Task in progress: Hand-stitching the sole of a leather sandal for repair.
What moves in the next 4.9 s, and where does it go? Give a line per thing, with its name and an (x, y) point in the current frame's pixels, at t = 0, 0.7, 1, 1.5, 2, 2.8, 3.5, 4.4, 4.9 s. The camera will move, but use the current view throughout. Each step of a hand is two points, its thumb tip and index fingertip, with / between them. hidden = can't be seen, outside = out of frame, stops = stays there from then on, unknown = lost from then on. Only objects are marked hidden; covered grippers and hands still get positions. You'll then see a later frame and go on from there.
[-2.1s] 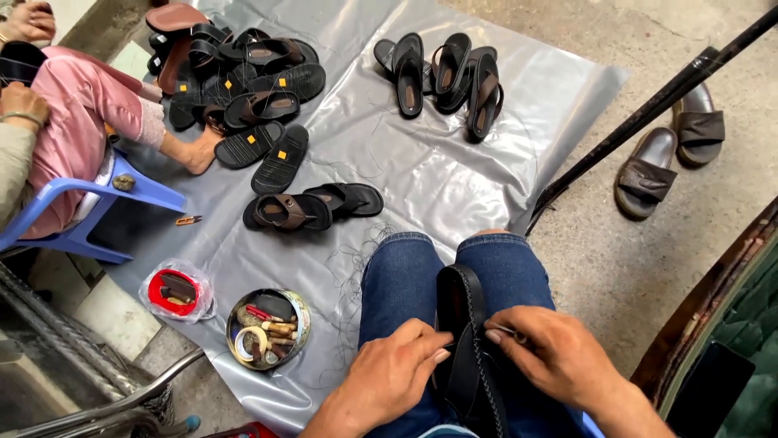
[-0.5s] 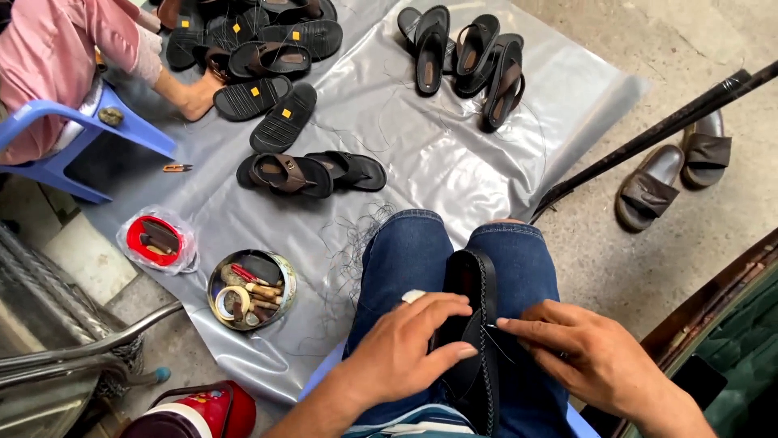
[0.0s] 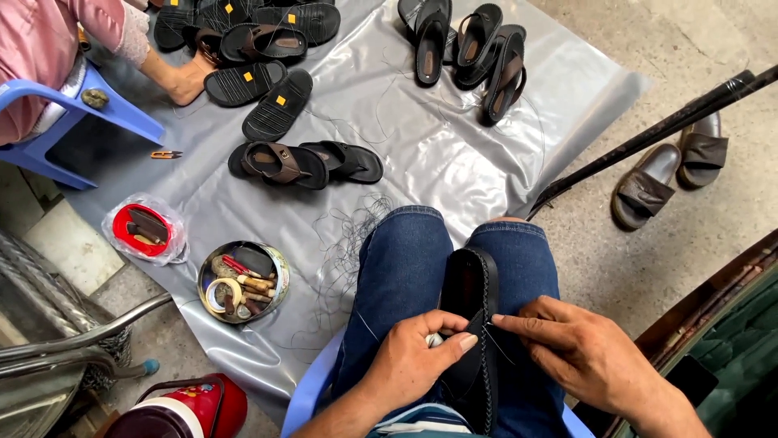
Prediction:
black leather sandal with stitched edge: (470, 341) (465, 329) (460, 324) (464, 324) (469, 330) (472, 330) (479, 337) stops
wooden-handled stitching awl: (501, 325) hidden hidden hidden (498, 318) (521, 319) (540, 320) (528, 345) (645, 368)
thin stitching thread: (496, 343) (486, 336) (479, 331) (473, 321) (478, 316) (466, 309) (516, 328) (497, 332) (504, 337)
left hand: (472, 339)/(472, 333) (492, 345)/(488, 330) (482, 344)/(479, 328) (473, 342)/(473, 324) (462, 331)/(471, 329) (460, 319)/(462, 275) (456, 320)/(492, 306) (483, 343)/(490, 335) (477, 346)/(484, 339)
right hand: (529, 343)/(489, 319) (520, 338)/(494, 314) (511, 337)/(488, 316) (500, 332)/(490, 316) (502, 338)/(490, 316) (504, 341)/(488, 311) (566, 349)/(526, 309) (507, 339)/(506, 340) (661, 295)/(646, 312)

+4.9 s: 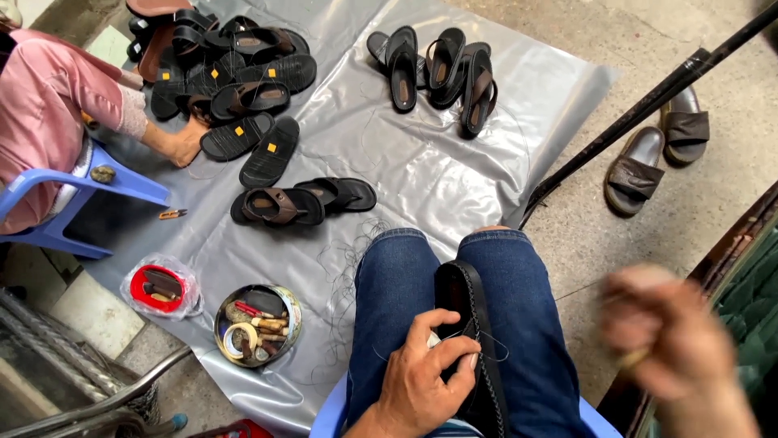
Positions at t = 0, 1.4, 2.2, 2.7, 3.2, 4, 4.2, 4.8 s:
wooden-handled stitching awl: (632, 355) (532, 332) (494, 329) (490, 328) (487, 326) (527, 316) (537, 313) (540, 331)
thin stitching thread: (494, 344) (485, 329) (482, 339) (478, 335) (457, 335) (479, 324) (503, 322) (505, 319)
left hand: (469, 357)/(474, 349) (443, 343)/(471, 314) (473, 357)/(463, 334) (479, 350)/(474, 336) (437, 347)/(441, 341) (453, 342)/(481, 313) (455, 339)/(481, 315) (489, 334)/(492, 324)
right hand: (635, 281)/(624, 300) (500, 328)/(493, 325) (517, 349)/(482, 328) (511, 351)/(486, 322) (495, 344)/(480, 327) (495, 346)/(480, 324) (557, 339)/(521, 307) (505, 341)/(492, 295)

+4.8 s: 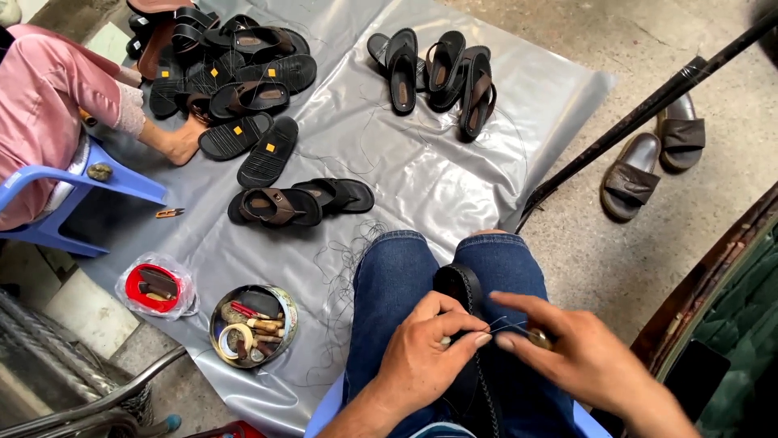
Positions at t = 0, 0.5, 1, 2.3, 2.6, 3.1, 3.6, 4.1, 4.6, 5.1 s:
black leather sandal with stitched edge: (468, 363) (468, 349) (468, 351) (467, 356) (463, 352) (465, 350) (465, 346) (458, 343) (460, 345) (463, 347)
wooden-handled stitching awl: (535, 336) (498, 341) (708, 301) (526, 342) (526, 347) (493, 331) (489, 330) (486, 329) stops
thin stitching thread: (501, 324) (479, 339) (496, 342) (480, 335) (455, 331) (484, 347) (482, 349) (480, 350) (456, 339) (463, 329)
left hand: (484, 338)/(488, 328) (477, 361)/(476, 354) (464, 361)/(468, 333) (434, 351)/(454, 321) (340, 301)/(339, 287) (467, 353)/(461, 338) (478, 352)/(477, 337) (475, 353)/(472, 338) (442, 351)/(449, 342) (452, 330)/(461, 323)
right hand: (501, 345)/(488, 299) (495, 347)/(493, 336) (737, 246)/(740, 234) (495, 340)/(486, 331) (531, 374)/(509, 332) (515, 348)/(481, 331) (512, 352)/(488, 324) (501, 344)/(478, 324) (496, 345)/(479, 325) (490, 345)/(472, 324)

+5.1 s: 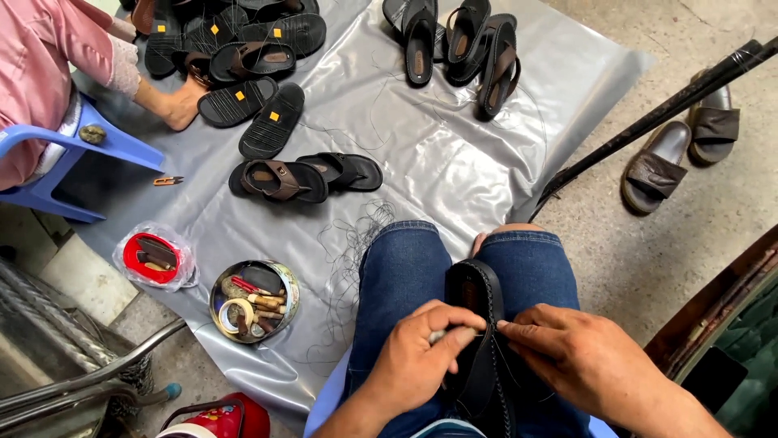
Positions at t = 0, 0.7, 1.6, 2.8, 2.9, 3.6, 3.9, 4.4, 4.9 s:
wooden-handled stitching awl: (504, 331) (554, 318) (540, 354) (529, 360) (530, 353) (537, 345) (541, 334) (544, 339) (562, 316)
thin stitching thread: (485, 332) (536, 381) (504, 341) (504, 359) (506, 353) (502, 348) (506, 337) (500, 337) (505, 331)
left hand: (473, 332)/(483, 325) (467, 338)/(503, 313) (491, 361)/(496, 360) (489, 363)/(492, 363) (487, 363)/(490, 362) (455, 363)/(463, 341) (442, 367)/(447, 393) (468, 356)/(479, 324) (408, 339)/(419, 317)
right hand: (512, 350)/(494, 326) (582, 350)/(538, 304) (512, 354)/(512, 364) (529, 371)/(529, 354) (533, 365)/(528, 349) (521, 355)/(521, 350) (517, 334)/(518, 331) (515, 338)/(512, 341) (541, 327)/(527, 297)

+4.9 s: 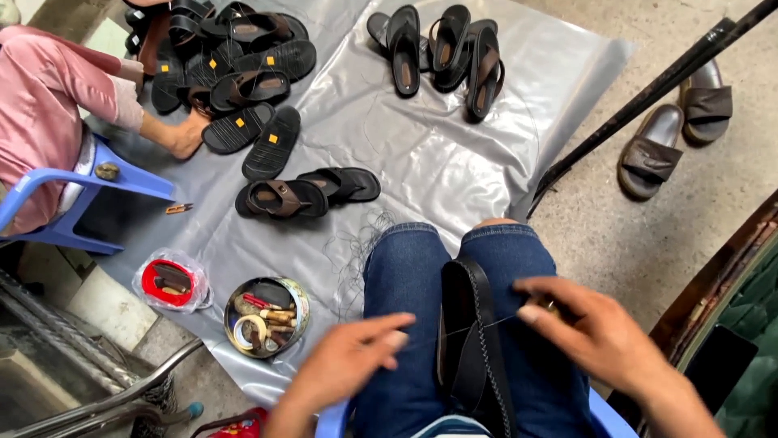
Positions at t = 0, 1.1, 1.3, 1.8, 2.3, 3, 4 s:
wooden-handled stitching awl: (545, 304) hidden hidden (488, 322) (488, 322) (538, 310) (568, 311)
thin stitching thread: (491, 324) hidden hidden (460, 332) (472, 320) (510, 320) (504, 337)
left hand: (399, 337)/(411, 317) (483, 345)/(480, 336) (487, 345)/(489, 336) (436, 354)/(438, 352) (460, 342)/(472, 313) (494, 340)/(497, 304) (485, 353)/(484, 346)
right hand: (524, 316)/(512, 289) (514, 343)/(492, 317) (504, 343)/(506, 338) (497, 339)/(486, 324) (495, 343)/(484, 319) (563, 341)/(526, 299) (528, 321)/(525, 326)

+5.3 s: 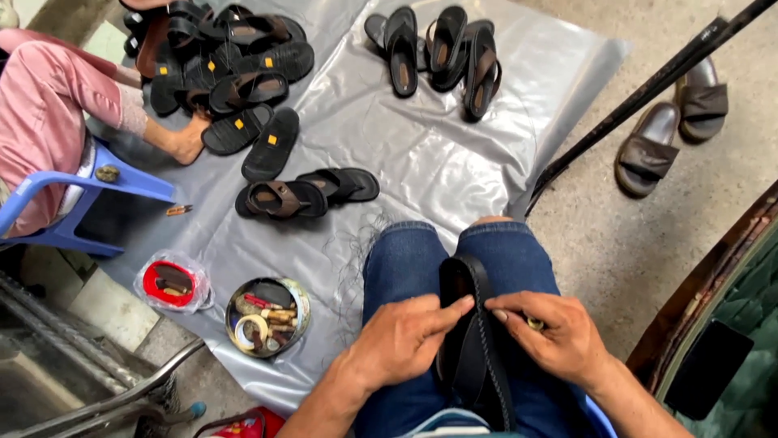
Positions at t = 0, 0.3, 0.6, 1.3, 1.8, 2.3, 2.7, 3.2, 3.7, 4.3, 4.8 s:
wooden-handled stitching awl: (532, 321) (546, 345) (555, 311) (501, 316) (496, 315) (491, 314) (487, 313) (490, 312) (529, 301) (522, 307) (535, 313)
thin stitching thread: (484, 311) (487, 328) (486, 324) (490, 324) (483, 326) (475, 328) (455, 328) (466, 310) (501, 323) (504, 315) (489, 310)
left hand: (442, 330)/(474, 300) (417, 324)/(428, 325) (394, 301)/(395, 285) (481, 334)/(478, 326) (482, 333)/(479, 323) (484, 335)/(478, 325) (437, 338)/(443, 335) (453, 316)/(446, 292) (455, 316)/(486, 295) (489, 316)/(501, 297) (481, 311)/(485, 303)
right hand: (501, 316)/(490, 305) (511, 348)/(500, 346) (567, 327)/(529, 297) (527, 336)/(493, 311) (513, 332)/(484, 308) (500, 326)/(484, 311) (497, 332)/(483, 312) (499, 330)/(483, 307) (569, 332)/(525, 289) (554, 333)/(509, 298) (499, 315)/(492, 318)

